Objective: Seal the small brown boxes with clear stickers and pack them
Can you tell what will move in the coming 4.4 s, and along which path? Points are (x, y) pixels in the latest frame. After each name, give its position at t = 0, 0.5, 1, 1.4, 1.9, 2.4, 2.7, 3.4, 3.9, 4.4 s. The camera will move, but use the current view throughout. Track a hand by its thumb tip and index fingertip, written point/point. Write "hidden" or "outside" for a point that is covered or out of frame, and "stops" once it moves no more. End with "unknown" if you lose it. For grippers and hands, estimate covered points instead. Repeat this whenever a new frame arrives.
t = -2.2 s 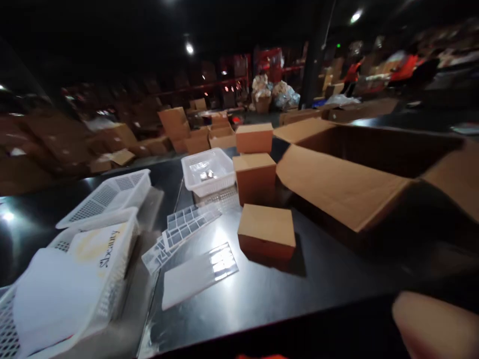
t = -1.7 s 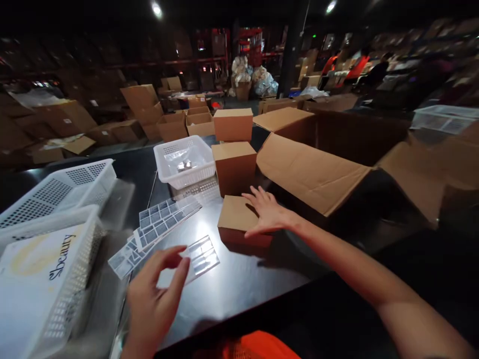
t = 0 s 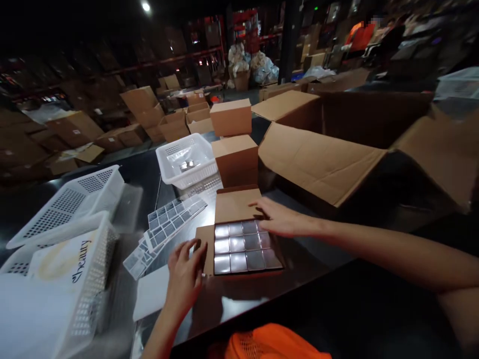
small cardboard box with flip lid: (242, 237) (246, 240) (241, 235) (234, 206) (230, 190) (223, 176) (214, 153) (225, 136) (231, 125) (231, 125)
block of small shiny brown boxes: (244, 246) (247, 248) (242, 240) (238, 228) (233, 214) (229, 203) stops
sticker sheet with white backing: (153, 292) (153, 292) (153, 292) (153, 292) (153, 292) (153, 292) (153, 292) (153, 292) (153, 292) (169, 288)
left hand: (196, 263)/(206, 245) (218, 212)/(226, 248) (217, 209)/(222, 222) (224, 221)/(212, 197) (220, 211)/(210, 191) (214, 200)/(197, 177) (181, 165)/(164, 159) (142, 223)/(149, 219) (102, 337)/(102, 331) (175, 298)/(171, 282)

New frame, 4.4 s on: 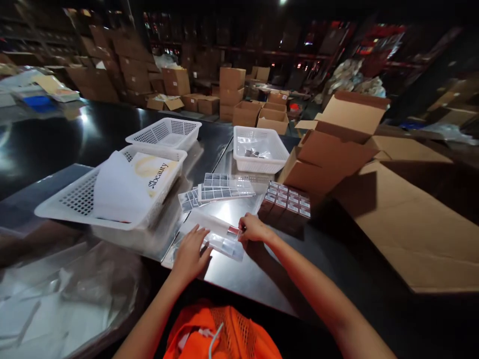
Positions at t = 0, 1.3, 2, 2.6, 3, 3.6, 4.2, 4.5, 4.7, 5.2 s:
small shiny brown box: hidden hidden hidden hidden hidden hidden (272, 197) (254, 212) (253, 217) (261, 226)
sticker sheet with white backing: (213, 237) (242, 269) (239, 276) (243, 282) (243, 282) (233, 269) (228, 241) (233, 246) stops
clear printed sticker: hidden hidden hidden hidden hidden (261, 259) (265, 241) (266, 234) (267, 229) (265, 224)
left hand: (210, 247)/(210, 234) (260, 250)/(256, 241) (265, 250)/(258, 250) (267, 257)/(260, 264) (266, 254)/(262, 264) (246, 230)/(243, 237) (245, 208)/(240, 222) (253, 223)/(250, 208) (254, 224)/(252, 210) (255, 231)/(258, 219)
right hand: (240, 241)/(241, 231) (260, 269)/(258, 256) (267, 267)/(266, 257) (269, 261)/(267, 250) (269, 260)/(266, 256) (276, 269)/(271, 272) (273, 205)/(267, 188) (261, 217)/(252, 215) (258, 231)/(267, 219) (270, 222)/(274, 219)

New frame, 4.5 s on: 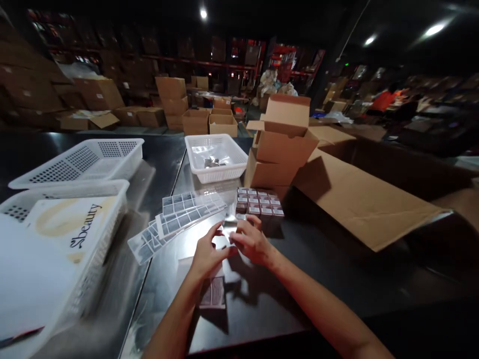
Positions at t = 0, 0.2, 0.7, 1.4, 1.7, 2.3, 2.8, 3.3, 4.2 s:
small shiny brown box: (230, 230) (230, 237) (240, 247) (240, 247) (240, 248) (210, 226) (208, 226) (222, 234) (244, 252)
sticker sheet with white backing: (210, 287) (210, 287) (210, 287) (210, 287) (210, 287) (210, 287) (211, 267) (226, 276) (226, 276)
clear printed sticker: (249, 257) (249, 251) (245, 243) (243, 245) (243, 245) (211, 226) (208, 225) hidden hidden
left hand: (232, 245)/(224, 226) (233, 246)/(226, 228) (236, 252)/(235, 236) (236, 253)/(235, 237) (237, 252)/(235, 237) (219, 231)/(200, 221) (215, 229)/(199, 222) (229, 243)/(216, 228) (238, 257)/(239, 240)
right hand: (239, 234)/(228, 236) (240, 255)/(245, 240) (249, 240)/(251, 232) (246, 240)/(256, 229) (246, 240)/(255, 229) (226, 269)/(233, 243) (230, 261)/(223, 261) (256, 251)/(257, 250) (251, 241)/(259, 229)

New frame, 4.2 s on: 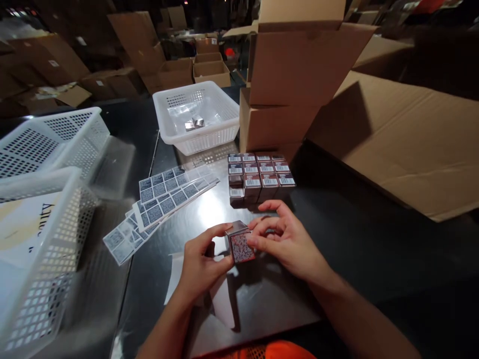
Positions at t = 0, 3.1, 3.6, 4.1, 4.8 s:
small cardboard box with flip lid: (303, 55) (450, 252) (416, 188) (383, 232) (400, 197)
small shiny brown box: (240, 242) (302, 229) stops
large open cardboard carton: (408, 125) (408, 125) (435, 92) (447, 81) (447, 81)
right hand: (245, 238)/(259, 212) outside (448, 114)/(466, 93) outside (412, 125)/(428, 82)

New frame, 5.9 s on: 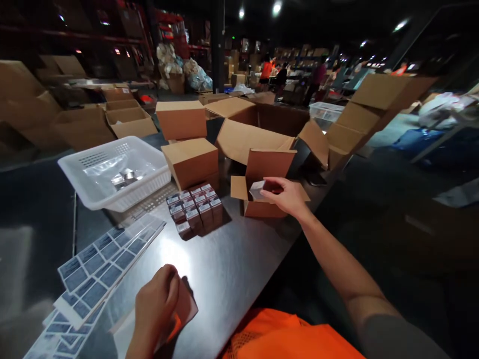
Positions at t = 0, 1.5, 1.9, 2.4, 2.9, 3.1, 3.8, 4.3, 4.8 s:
sticker sheet with white backing: (178, 311) (184, 300) (179, 306) (182, 303) (182, 307) (179, 313) (168, 337) (183, 324) (154, 344)
left hand: (173, 274)/(175, 278) (175, 275)/(168, 256) (169, 267)/(165, 254) (166, 265)/(160, 267) (166, 272)/(168, 279) (164, 275)/(160, 287) (171, 272)/(169, 268) (167, 271)/(168, 272) (148, 278)/(152, 285)
right hand: (259, 193)/(260, 181) (189, 281)/(188, 255) (186, 298)/(185, 254) (203, 270)/(191, 268) (207, 269)/(192, 271) (206, 268)/(192, 274) (185, 271)/(180, 259) (172, 280)/(172, 279) (196, 215)/(180, 205)

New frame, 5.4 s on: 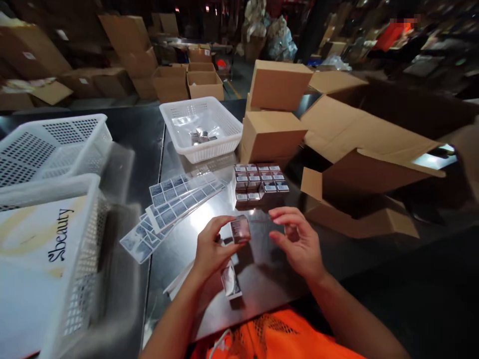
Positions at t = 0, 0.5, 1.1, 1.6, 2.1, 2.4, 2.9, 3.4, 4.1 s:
small shiny brown box: (239, 229) (244, 231) (246, 235) (246, 234) (238, 228) (219, 216) (215, 216) (239, 240) (243, 244)
sticker sheet with white backing: (226, 277) (226, 277) (226, 277) (226, 277) (226, 277) (217, 270) (218, 278) (214, 297) (214, 297)
clear printed sticker: (262, 218) (250, 235) (248, 237) (247, 236) (239, 227) (219, 216) (215, 215) hidden hidden
clear printed sticker: (231, 281) (231, 281) (231, 281) (231, 281) (231, 281) (227, 261) (227, 259) (257, 245) (250, 248)
left hand: (242, 239)/(234, 220) (240, 241)/(237, 223) (239, 242)/(240, 224) (240, 241)/(240, 224) (238, 237)/(231, 220) (223, 223)/(209, 211) (221, 222)/(205, 214) (239, 255)/(229, 230) (238, 259)/(233, 234)
right hand: (266, 234)/(270, 224) (257, 230)/(260, 225) (252, 233)/(263, 215) (251, 233)/(262, 215) (247, 232)/(263, 214) (226, 262)/(227, 242) (235, 263)/(228, 264) (264, 238)/(264, 220) (256, 242)/(262, 217)

